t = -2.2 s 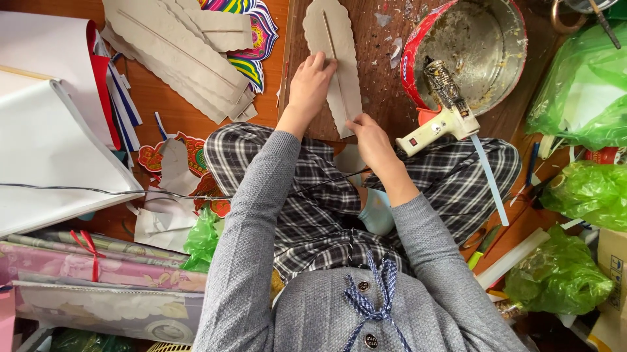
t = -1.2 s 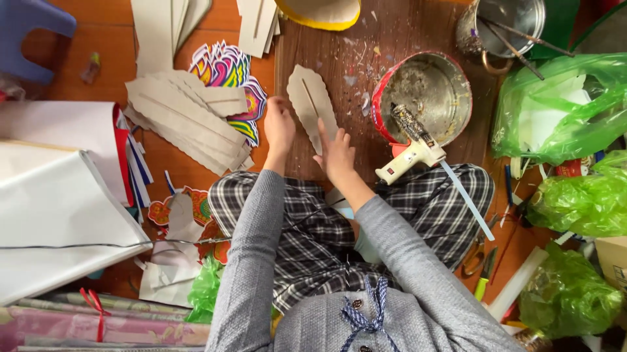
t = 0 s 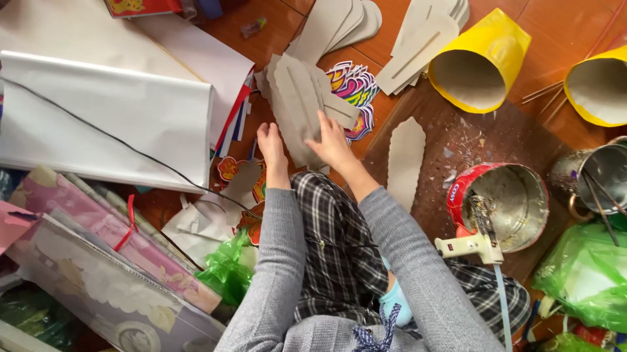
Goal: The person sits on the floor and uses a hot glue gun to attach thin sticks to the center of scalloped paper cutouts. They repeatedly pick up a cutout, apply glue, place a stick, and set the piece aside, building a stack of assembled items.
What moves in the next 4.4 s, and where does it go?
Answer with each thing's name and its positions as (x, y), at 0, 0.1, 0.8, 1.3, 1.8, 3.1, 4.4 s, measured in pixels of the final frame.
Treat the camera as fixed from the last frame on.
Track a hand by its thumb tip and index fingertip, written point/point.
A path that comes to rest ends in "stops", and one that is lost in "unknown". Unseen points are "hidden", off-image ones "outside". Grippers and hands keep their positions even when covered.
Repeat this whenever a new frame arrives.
stack of scalloped paper cutouts: (294, 115) (293, 113) (274, 110) (303, 115) (277, 136) (394, 244) (391, 255)
left hand: (273, 121)/(263, 123) (275, 117)/(265, 120) (266, 114)/(272, 122) (280, 112)/(280, 120) (227, 123)/(258, 95) (386, 221)/(403, 230) (400, 246)/(417, 266)
right hand: (307, 143)/(318, 110) (314, 117)/(321, 96) (288, 133)/(292, 111) (313, 132)/(319, 118) (320, 159)/(311, 147) (447, 310)/(492, 258) (435, 285)/(439, 272)

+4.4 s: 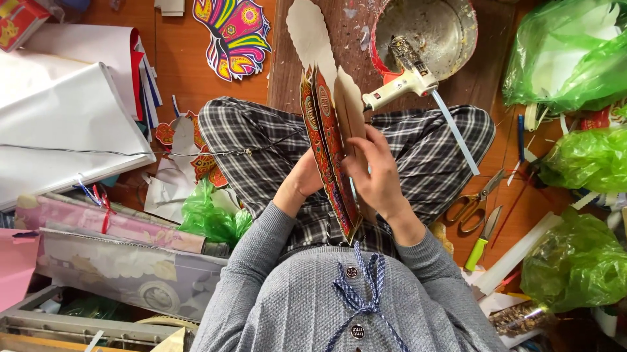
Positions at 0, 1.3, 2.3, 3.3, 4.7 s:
left hand: (322, 136)/(347, 149) (320, 141)/(341, 145) (320, 144)/(334, 142) (323, 145)/(331, 138) (325, 149)/(330, 149)
right hand: (347, 156)/(347, 141) (343, 170)/(347, 149) (343, 171)/(352, 156) (346, 175)/(351, 149) (364, 163)/(358, 147)

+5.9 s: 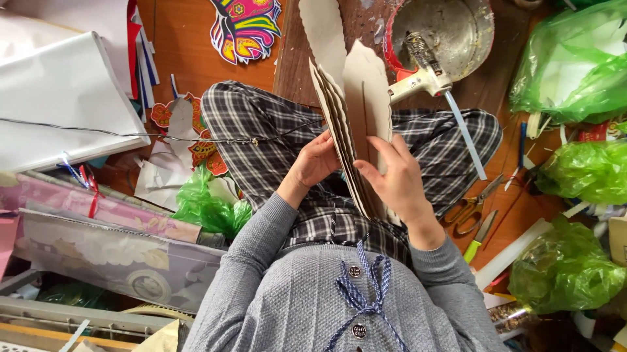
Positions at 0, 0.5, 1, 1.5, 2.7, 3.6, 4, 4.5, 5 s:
stack of scalloped paper cutouts: (355, 135) (354, 136) (348, 133) (362, 134) (243, 1) outside stops
small bunch of scalloped cutouts: hidden hidden hidden (327, 142) (320, 150) (310, 120) (321, 107) (337, 101) (266, 8)
scalloped cutout with stick: hidden hidden hidden hidden hidden hidden hidden (316, 120) (280, 152)
left hand: (332, 137)/(339, 133) (331, 137)/(345, 125) (322, 141)/(341, 124) (329, 145)/(333, 119) (323, 135)/(334, 113) (315, 127)/(325, 100) (333, 120)/(324, 83) (320, 128)/(318, 92) (264, 137)/(281, 118)
right hand: (351, 162)/(366, 138) (355, 162)/(366, 141) (352, 158)/(360, 144) (360, 157)/(368, 149) (283, 21)/(275, 0) (280, 49)/(269, 30) (323, 145)/(347, 100) (356, 140)/(354, 124) (292, 27)/outside

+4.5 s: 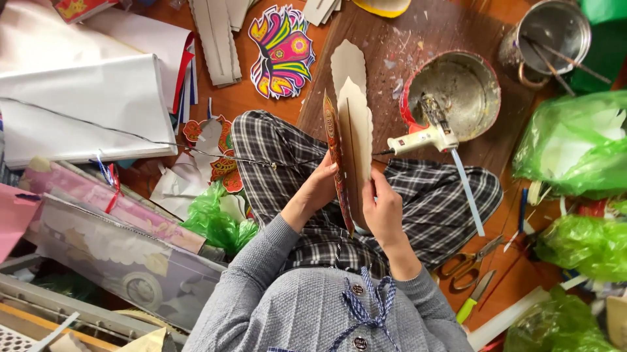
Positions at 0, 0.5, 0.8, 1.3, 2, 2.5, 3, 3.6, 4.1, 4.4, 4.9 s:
hot glue gun: (438, 135) (438, 135) (438, 135) (438, 135) (433, 146) (378, 92) (364, 75) (363, 73) (371, 98) (382, 126) (403, 150)
small bunch of scalloped cutouts: (357, 147) (322, 73) (221, 43) (209, 59) stops
scalloped cutout with stick: (336, 161) (294, 182) (237, 186) (297, 70) (294, 87) (295, 72) stops
left hand: (339, 165)/(342, 139) (290, 166)/(307, 154) (239, 183)/(237, 161) (289, 77)/(280, 62) (284, 91)/(276, 74) (329, 118)/(338, 111) (331, 121)/(335, 114) (333, 124)/(336, 114) (331, 117)/(336, 107) (332, 114)/(341, 104) (329, 110)/(337, 99)
right hand: (367, 182)/(368, 168) (331, 87)/(338, 69) (235, 60)/(245, 33) (411, 181)/(396, 191) (423, 145)/(420, 152) (372, 113)/(371, 110) (359, 99)/(361, 100) (356, 97)/(357, 100) (363, 122)/(365, 123) (371, 150)/(372, 150) (374, 162)/(377, 167)

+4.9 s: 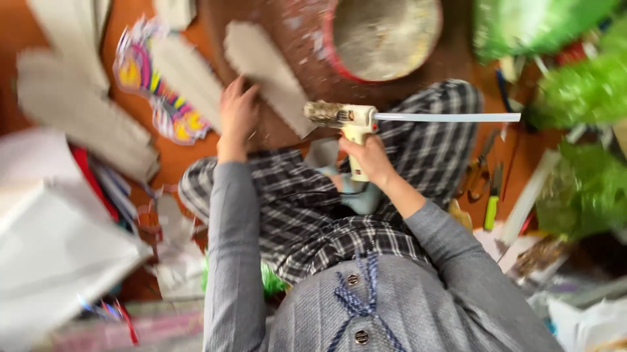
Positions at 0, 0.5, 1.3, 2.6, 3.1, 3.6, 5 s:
hot glue gun: (355, 118) (393, 69) (388, 76) stops
thin red stick: hidden (537, 153) (507, 132) (518, 150) hidden hidden (253, 95)
knife with lime green handle: (493, 198) (493, 198) (493, 198) (533, 164) (511, 185) stops
left hand: (258, 105)/(257, 88) (273, 125)/(272, 113) (297, 150)/(293, 154) (282, 138)/(280, 124) (255, 132)/(254, 118) (230, 104)/(232, 95) (235, 93)/(239, 90)
right hand: (334, 141)/(340, 141) (369, 64)/(360, 70) (497, 159)/(505, 160) (517, 171)/(516, 170) (504, 171)/(505, 173) (444, 108)/(443, 90) (281, 100)/(278, 99)

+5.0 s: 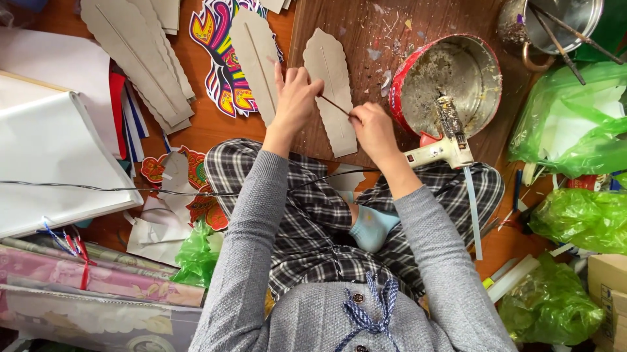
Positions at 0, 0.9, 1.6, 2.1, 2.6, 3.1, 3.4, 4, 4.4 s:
thin red stick: (335, 106) (335, 91) (333, 86) (332, 88) (331, 85) (331, 84) (332, 84) (327, 89) (329, 90)
left hand: (310, 93)/(315, 93) (314, 110)/(322, 86) (316, 94)/(326, 72) (328, 88)/(327, 72) (330, 93)/(326, 80) (331, 93)/(325, 82) (331, 94)/(325, 83) (331, 105)/(325, 86) (334, 100)/(326, 84)
right hand: (351, 120)/(350, 118) (347, 139)/(348, 126) (346, 138)/(350, 133) (346, 138)/(349, 136) (346, 137)/(349, 131) (347, 137)/(342, 125) (344, 133)/(346, 125) (338, 124)/(331, 108) (337, 122)/(346, 100)

